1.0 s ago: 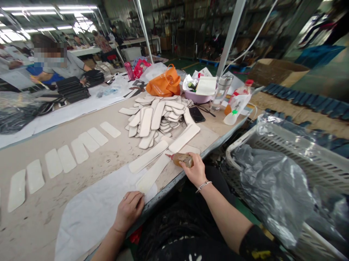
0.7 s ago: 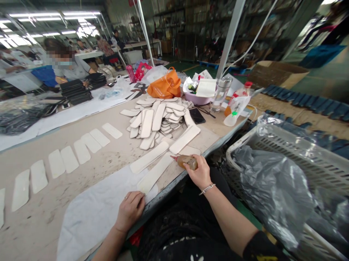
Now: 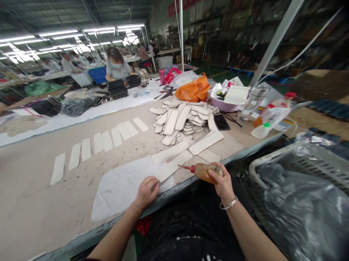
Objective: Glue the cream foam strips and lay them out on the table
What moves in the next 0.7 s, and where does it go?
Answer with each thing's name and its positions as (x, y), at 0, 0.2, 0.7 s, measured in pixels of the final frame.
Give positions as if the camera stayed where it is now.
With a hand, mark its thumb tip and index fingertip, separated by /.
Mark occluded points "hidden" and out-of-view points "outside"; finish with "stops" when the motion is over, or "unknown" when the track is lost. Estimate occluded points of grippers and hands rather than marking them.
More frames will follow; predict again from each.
cream foam strip: (173, 166) (172, 163) (168, 161)
left hand: (157, 183)/(159, 182) (152, 173)/(154, 174) (153, 171)/(153, 173)
right hand: (210, 171)/(214, 165) (212, 171)/(209, 165) (209, 168)/(196, 168)

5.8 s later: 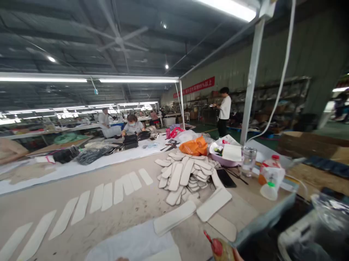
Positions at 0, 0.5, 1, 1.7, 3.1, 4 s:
cream foam strip: hidden hidden (176, 253) (169, 257) stops

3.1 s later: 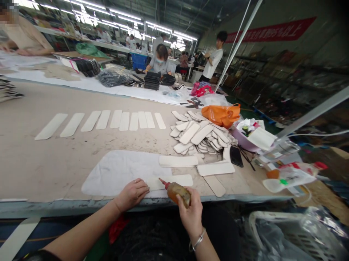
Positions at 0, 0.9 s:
glue bottle with red nozzle: (178, 194) (186, 200)
right hand: (181, 196)/(186, 189) (189, 202)/(193, 196)

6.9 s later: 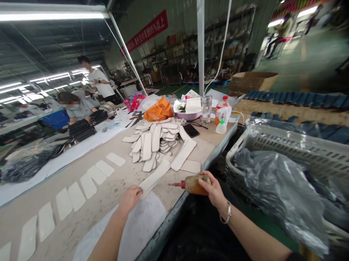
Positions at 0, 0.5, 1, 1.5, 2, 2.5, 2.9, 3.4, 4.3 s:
glue bottle with red nozzle: (196, 184) (199, 184) (187, 192) (160, 212) (171, 196) (178, 186) (161, 212) (175, 203) (185, 186)
cream foam strip: (155, 177) (155, 179) (159, 199) stops
left hand: (141, 192)/(143, 194) (138, 193)/(139, 194) (143, 227)/(145, 221) (142, 236)/(146, 228) (144, 235)/(147, 228) (144, 234)/(147, 227) stops
right hand: (200, 181)/(201, 175) (203, 180)/(203, 174) (189, 190)/(190, 182) (162, 214)/(161, 204) (173, 199)/(172, 192) (180, 189)/(181, 181) (163, 215)/(162, 205) (177, 203)/(177, 196) (185, 189)/(185, 182)

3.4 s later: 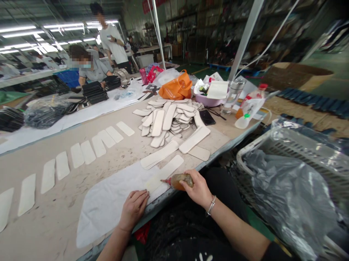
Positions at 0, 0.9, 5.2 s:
glue bottle with red nozzle: (181, 181) (193, 169) (201, 169)
left hand: (146, 198)/(150, 194) (148, 197)/(150, 194) (109, 187)/(110, 183)
right hand: (183, 182)/(184, 176) (193, 171)/(194, 165) (206, 167)/(207, 161)

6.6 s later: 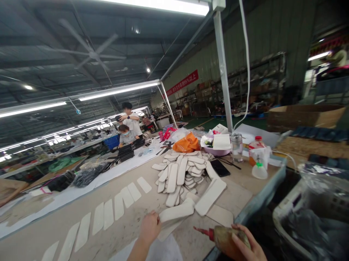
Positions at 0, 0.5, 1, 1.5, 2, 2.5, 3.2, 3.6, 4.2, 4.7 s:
glue bottle with red nozzle: (230, 241) (226, 237) (204, 254) (184, 256) outside (196, 239) (179, 260) outside (204, 237) (202, 233)
cream foam strip: (176, 212) (176, 236) (173, 243) stops
left hand: (157, 221)/(159, 222) outside outside outside outside outside outside outside outside outside
right hand: (236, 236)/(234, 227) (234, 238)/(234, 228) (207, 247)/(209, 236) (187, 257)/(189, 243) outside/(177, 255) (198, 242)/(199, 233) outside/(182, 249) outside/(185, 256) (205, 239)/(207, 231) (203, 237)/(204, 227)

